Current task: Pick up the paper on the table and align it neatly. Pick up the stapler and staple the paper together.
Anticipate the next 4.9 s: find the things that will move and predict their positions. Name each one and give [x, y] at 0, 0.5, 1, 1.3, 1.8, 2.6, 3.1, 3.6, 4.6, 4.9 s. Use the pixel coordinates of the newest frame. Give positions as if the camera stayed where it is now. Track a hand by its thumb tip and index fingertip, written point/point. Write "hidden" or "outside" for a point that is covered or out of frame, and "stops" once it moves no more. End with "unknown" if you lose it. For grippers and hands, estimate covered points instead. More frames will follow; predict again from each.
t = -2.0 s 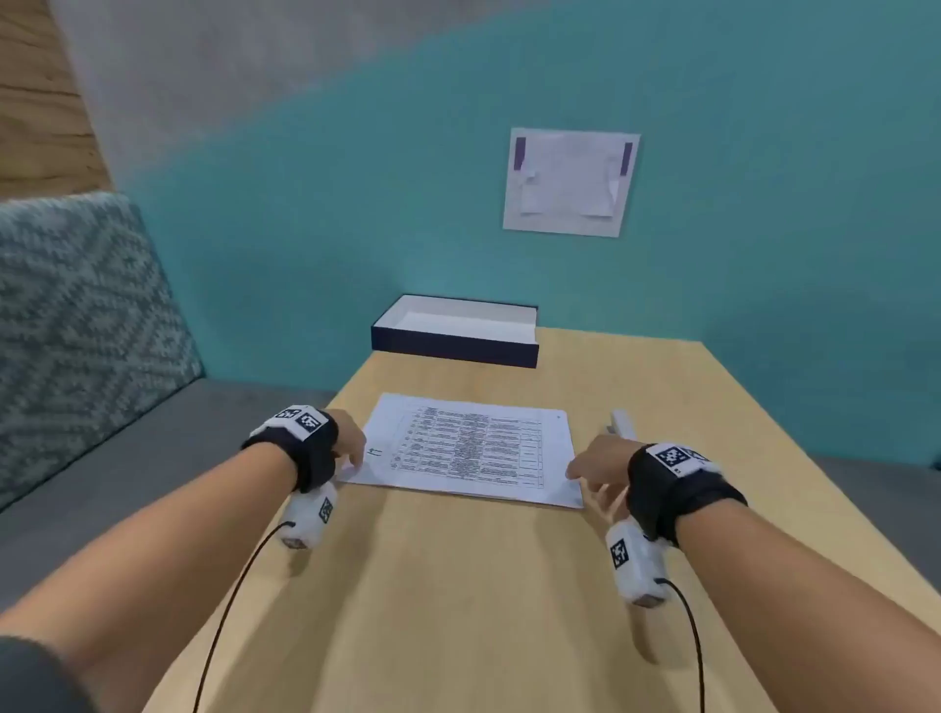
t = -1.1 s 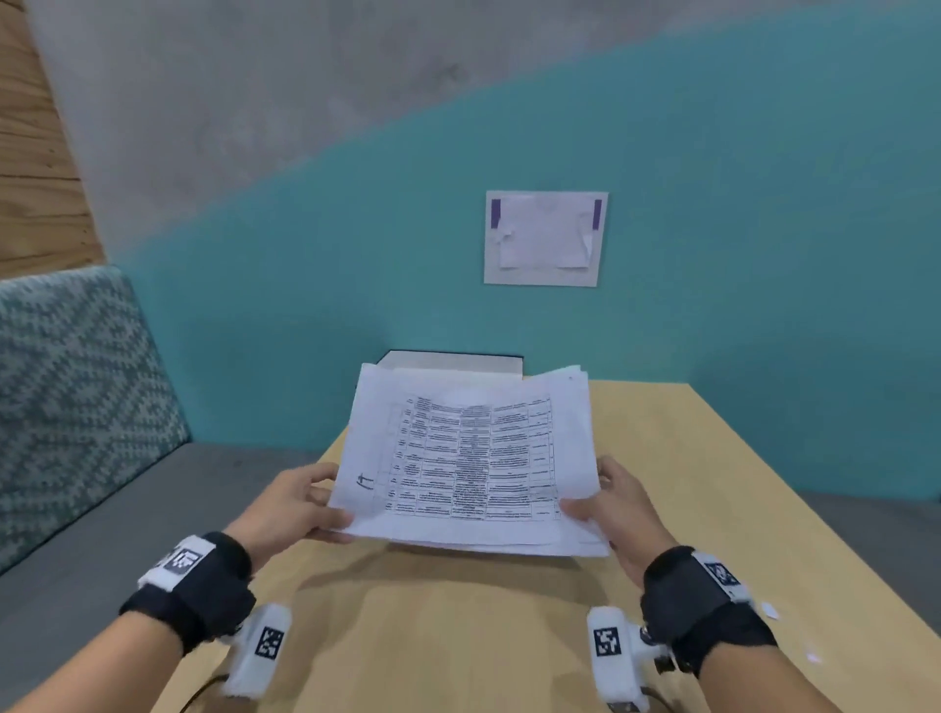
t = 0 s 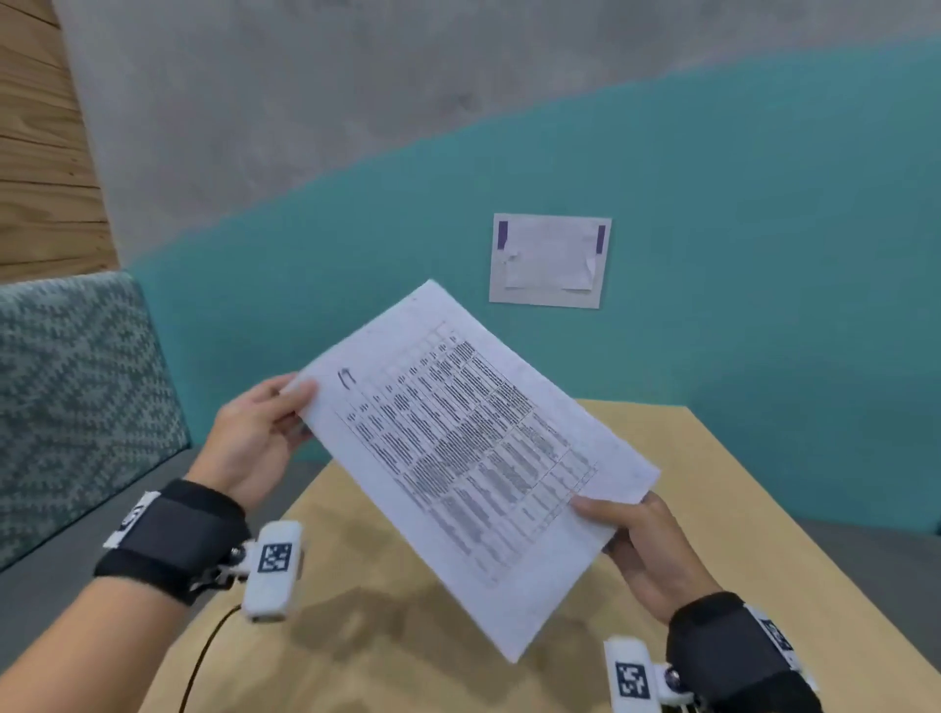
stack of printed paper: [473, 456] [460, 458] [479, 456] [468, 471] [480, 468] [485, 475] [484, 471] [486, 476] [469, 471] [465, 474]
light grey stapler: [613, 517] [613, 517] [613, 517] [613, 517] [613, 517] [611, 502] [610, 496] [659, 358] [477, 281] [472, 285]
left hand: [313, 387]/[317, 383] [400, 284]/[395, 274] [392, 304]/[403, 308] [382, 320]/[396, 355] [382, 314]/[401, 357] [394, 326]/[404, 368] [391, 323]/[403, 371] [393, 324]/[403, 372] [401, 330]/[419, 370] [400, 333]/[417, 374]
right hand: [574, 509]/[569, 469] [552, 462]/[539, 447] [555, 404]/[554, 383] [538, 452]/[531, 435] [549, 457]/[545, 438] [612, 459]/[580, 478] [602, 495]/[627, 525] [674, 346]/[674, 353] [534, 230]/[508, 253] [527, 230]/[500, 254]

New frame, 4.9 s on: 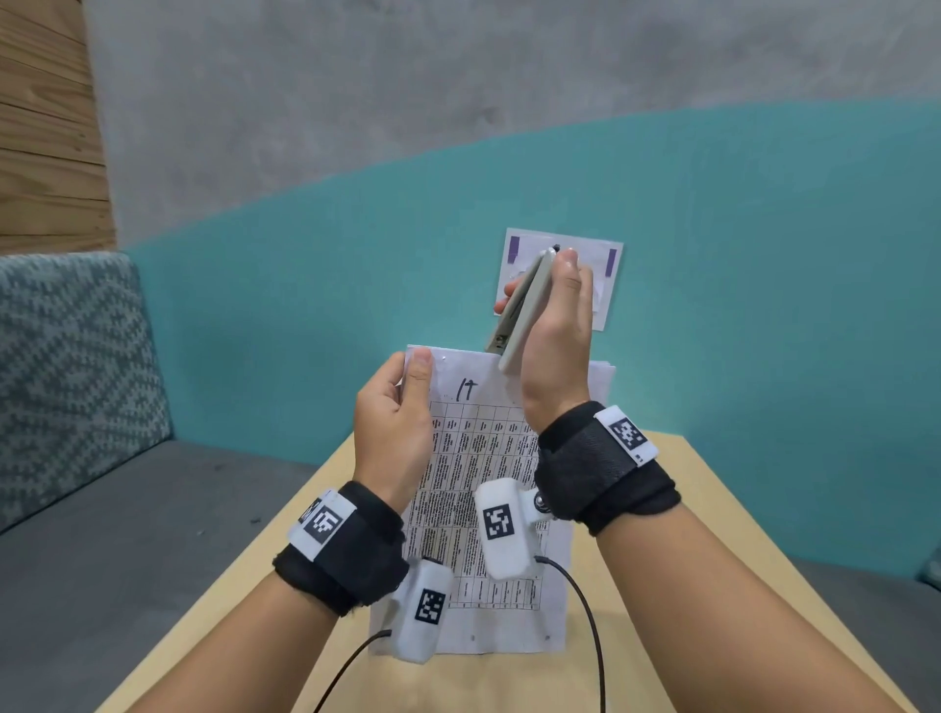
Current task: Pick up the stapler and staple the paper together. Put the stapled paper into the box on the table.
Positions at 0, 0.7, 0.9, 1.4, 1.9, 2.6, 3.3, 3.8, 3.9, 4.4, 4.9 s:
stack of printed paper: [476, 497] [496, 494] [503, 495] [503, 492] [500, 490] [482, 498] [483, 495] [472, 500] [470, 514] [514, 482] [488, 529]
light grey stapler: [523, 309] [617, 320] [627, 318] [634, 320] [636, 325] [585, 521] [570, 575] stops
left hand: [421, 345]/[433, 389] [419, 335]/[420, 390] [425, 333]/[431, 384] [428, 337]/[438, 385] [430, 334]/[433, 385] [400, 336]/[407, 385] [401, 325]/[407, 371] [388, 298]/[397, 334] [390, 302]/[396, 326] [400, 334]/[420, 361] [421, 347]/[421, 362]
right hand: [564, 252]/[533, 274] [661, 258]/[621, 289] [675, 252]/[633, 288] [689, 260]/[642, 300] [686, 262]/[641, 301] [601, 490]/[602, 500] [621, 444]/[564, 468] [538, 481]/[553, 451] [541, 474]/[551, 450] [588, 437]/[589, 448] [570, 431]/[572, 426]

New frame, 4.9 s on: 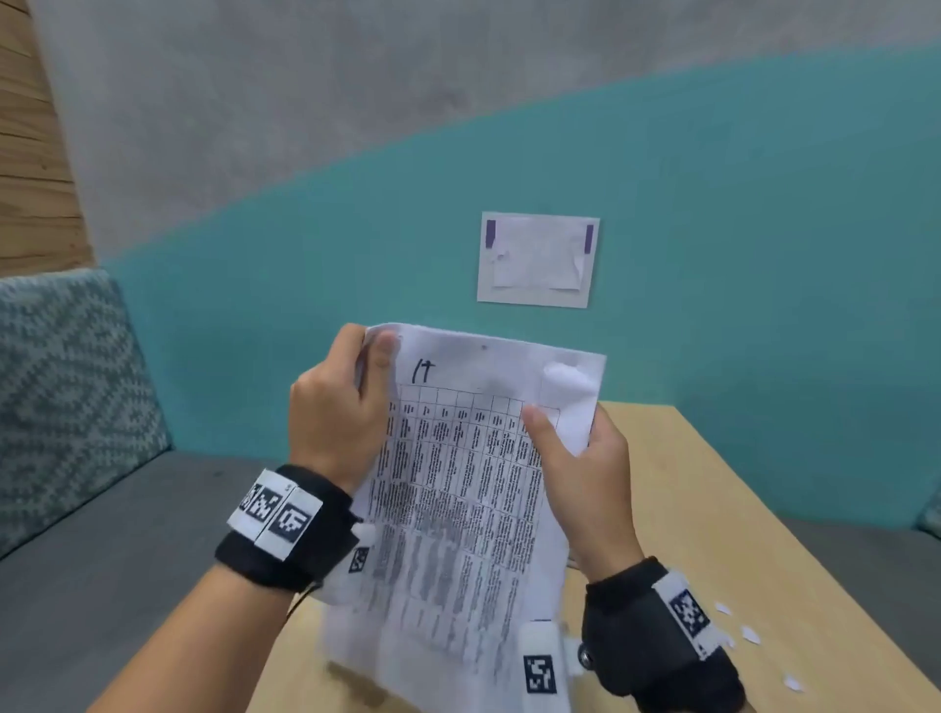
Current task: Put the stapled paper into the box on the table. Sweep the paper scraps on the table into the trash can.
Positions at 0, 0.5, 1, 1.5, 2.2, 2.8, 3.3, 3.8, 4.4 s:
stack of printed paper: [459, 507] [468, 486] [449, 416] [444, 339] [455, 366] [444, 397] stops
left hand: [380, 334]/[384, 350] [381, 353]/[380, 388] [325, 278]/[339, 312] [302, 259]/[315, 274] [370, 349]/[376, 351] [381, 380]/[373, 387] [372, 394]/[371, 397] [386, 383]/[376, 386] [542, 498]/[566, 524]
right hand: [534, 406]/[537, 400] [526, 427]/[537, 421] [530, 459]/[529, 442] [524, 421]/[511, 402] [532, 380]/[522, 374] [509, 398]/[504, 395] [495, 401]/[502, 404] [496, 389]/[501, 387] [587, 580]/[561, 566]

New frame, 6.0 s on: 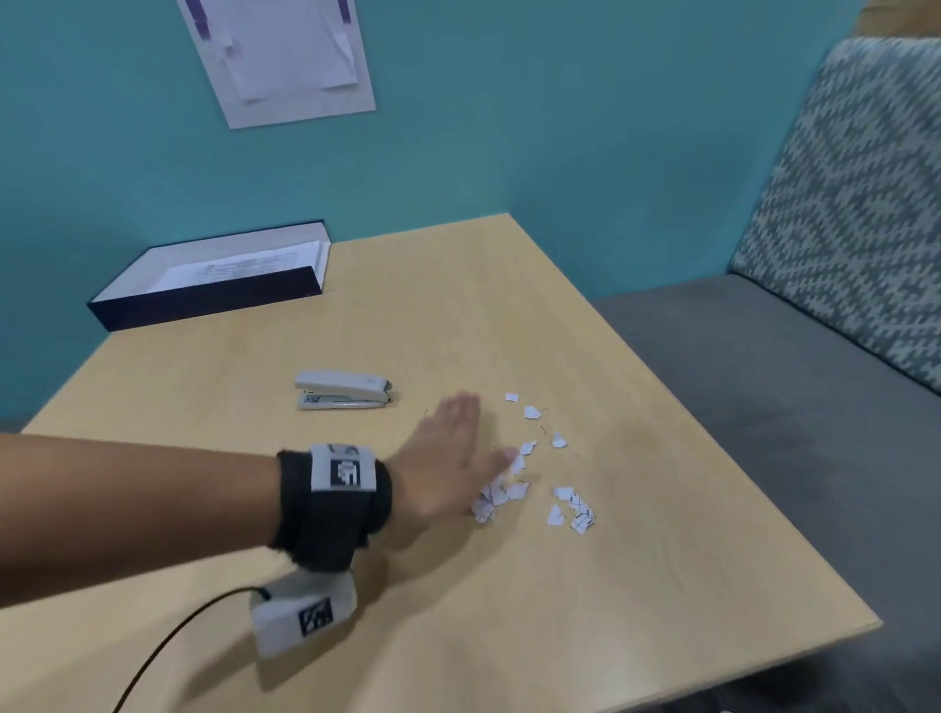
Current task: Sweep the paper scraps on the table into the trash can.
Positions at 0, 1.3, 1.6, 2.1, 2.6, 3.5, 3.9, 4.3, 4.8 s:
white paper scraps: hidden hidden hidden hidden hidden hidden [648, 514] [662, 522] [689, 537]

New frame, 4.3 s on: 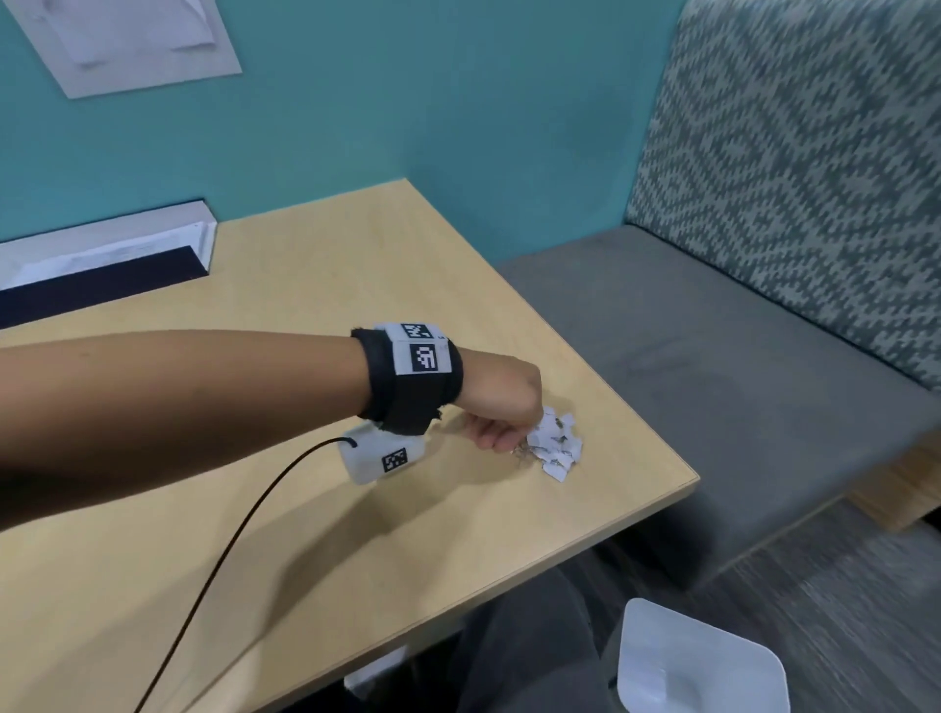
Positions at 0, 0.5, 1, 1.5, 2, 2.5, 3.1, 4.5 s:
white paper scraps: [551, 441] [557, 441] [557, 441] [557, 441] [565, 433] [705, 498] hidden hidden
white plastic trash can: [698, 665] [707, 677] [685, 633] [668, 626] [703, 697] outside outside [743, 641]

